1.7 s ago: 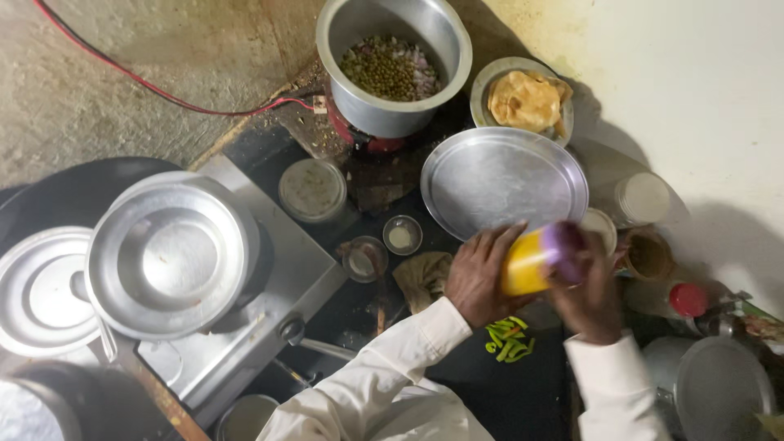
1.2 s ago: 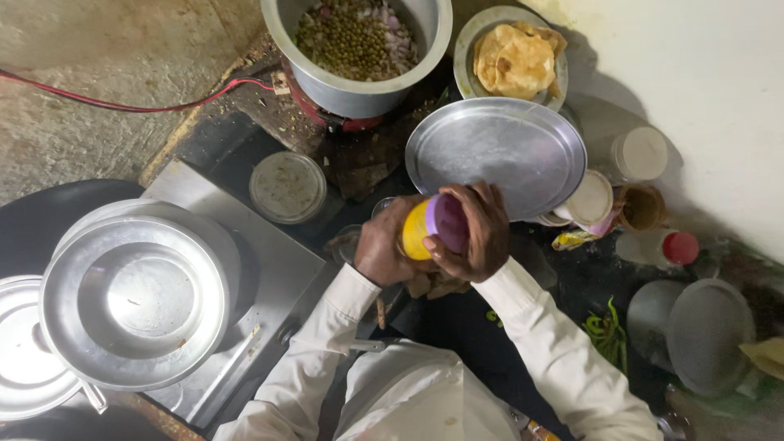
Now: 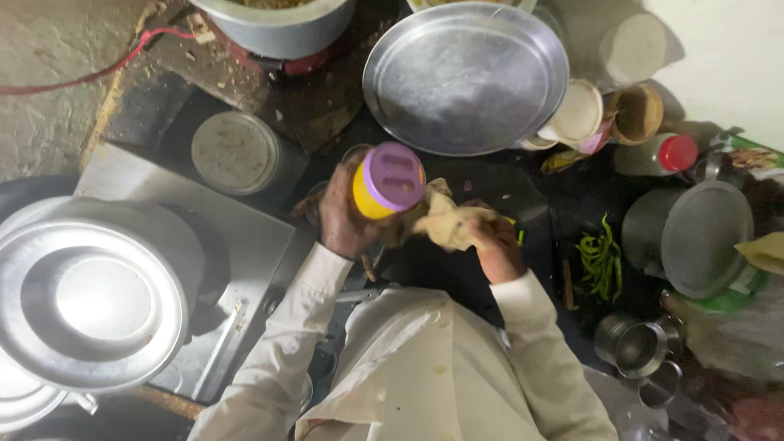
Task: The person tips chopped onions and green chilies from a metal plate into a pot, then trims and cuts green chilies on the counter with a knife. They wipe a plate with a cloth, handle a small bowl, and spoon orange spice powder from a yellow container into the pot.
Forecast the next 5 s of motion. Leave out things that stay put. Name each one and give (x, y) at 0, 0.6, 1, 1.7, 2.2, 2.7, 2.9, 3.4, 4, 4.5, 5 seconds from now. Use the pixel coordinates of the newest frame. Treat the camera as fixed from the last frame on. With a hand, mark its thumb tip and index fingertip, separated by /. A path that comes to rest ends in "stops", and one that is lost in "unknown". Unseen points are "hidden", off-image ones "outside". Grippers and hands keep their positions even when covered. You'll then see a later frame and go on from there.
yellow spice container: (374, 192) (429, 204) (414, 211) (396, 190) (396, 192) (392, 179) (401, 180) (406, 177) (379, 142) (371, 136) (336, 110)
purple container lid: (394, 175) (454, 195) (444, 205) (453, 195) hidden hidden hidden hidden (448, 204) stops
beige cloth: (448, 219) (444, 158) (464, 177) (436, 227) stops
small orange plastic spoon: hidden hidden hidden (398, 202) (399, 197) hidden hidden hidden (410, 144) (408, 136) (396, 82)
left hand: (400, 209)/(368, 153) (441, 226)/(429, 172) (422, 240)/(416, 179) (403, 222)/(392, 162) (396, 204)/(394, 152) (399, 198)/(399, 137) (403, 201)/(409, 139) (408, 196)/(413, 134) (381, 179)/(365, 109) (375, 172)/(357, 98) (355, 143)/(306, 75)
right hand: (472, 223)/(462, 217) (418, 201)/(452, 148) (474, 192)/(473, 158) (457, 231)/(447, 186) (425, 217)/(420, 202) (430, 189)/(417, 167) (427, 201)/(424, 192) (420, 194)/(408, 189) (439, 159)/(439, 145) (438, 151)/(437, 138) (425, 102)/(424, 91)

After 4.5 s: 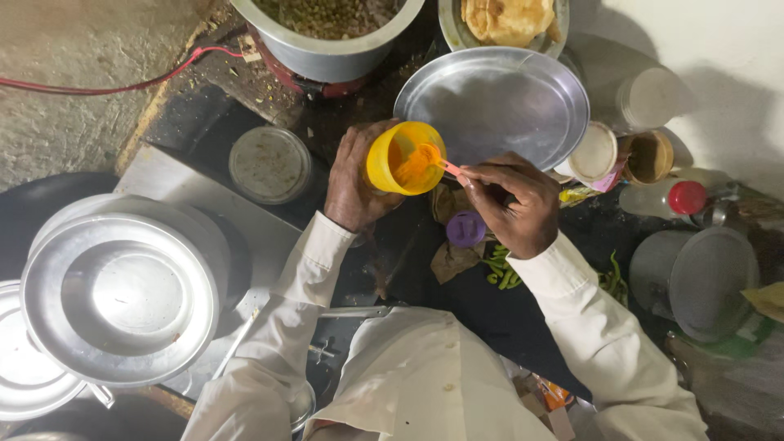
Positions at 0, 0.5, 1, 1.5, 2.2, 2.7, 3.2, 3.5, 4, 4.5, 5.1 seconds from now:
yellow spice container: (403, 159) (376, 133) (372, 153) (371, 145) (411, 196) (398, 163) (384, 155) (371, 150) (396, 200) (431, 251) (574, 220)
purple container lid: (466, 229) (466, 229) (466, 229) (466, 229) (466, 229) (466, 229) (466, 229) (466, 229) (460, 227) (482, 249) (602, 225)
small orange plastic spoon: (441, 162) (433, 112) outside outside (420, 196) (435, 160) outside outside (394, 207) hidden hidden
left hand: (402, 193)/(394, 124) (387, 164)/(351, 100) (378, 182)/(342, 121) (377, 173)/(343, 114) (414, 214)/(417, 158) (404, 191)/(385, 132) (397, 183)/(363, 128) (385, 176)/(346, 123) (395, 212)/(386, 177) (443, 277)/(455, 229) (505, 254)/(523, 210)
right hand: (468, 178)/(468, 166) (459, 132)/(458, 122) outside outside (435, 211)/(425, 198) (469, 173)/(474, 160) outside outside (447, 235)/(460, 206) (465, 267)/(471, 226) (575, 220)/(623, 203)

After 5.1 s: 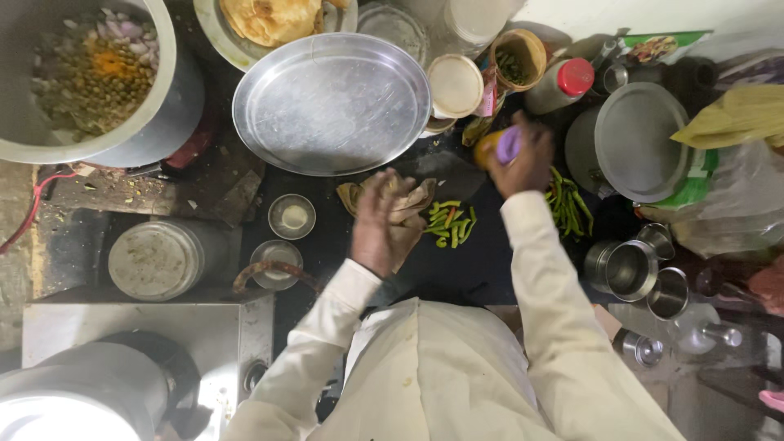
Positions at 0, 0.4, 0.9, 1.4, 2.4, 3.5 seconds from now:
yellow spice container: (491, 149) (510, 136) (525, 139) (525, 139) hidden hidden
purple container lid: (510, 145) (546, 131) (540, 130) stops
yellow spice packet: (474, 130) (474, 130) (510, 122) (401, 157) outside outside
left hand: (420, 226)/(409, 180) (402, 220)/(394, 181) (421, 216)/(415, 178) (385, 191)/(380, 158) (321, 225)/(312, 195) (337, 236)/(329, 206)
right hand: (488, 151)/(519, 114) (482, 132)/(517, 117) (515, 134)/(518, 136) (454, 158)/(443, 140) outside outside

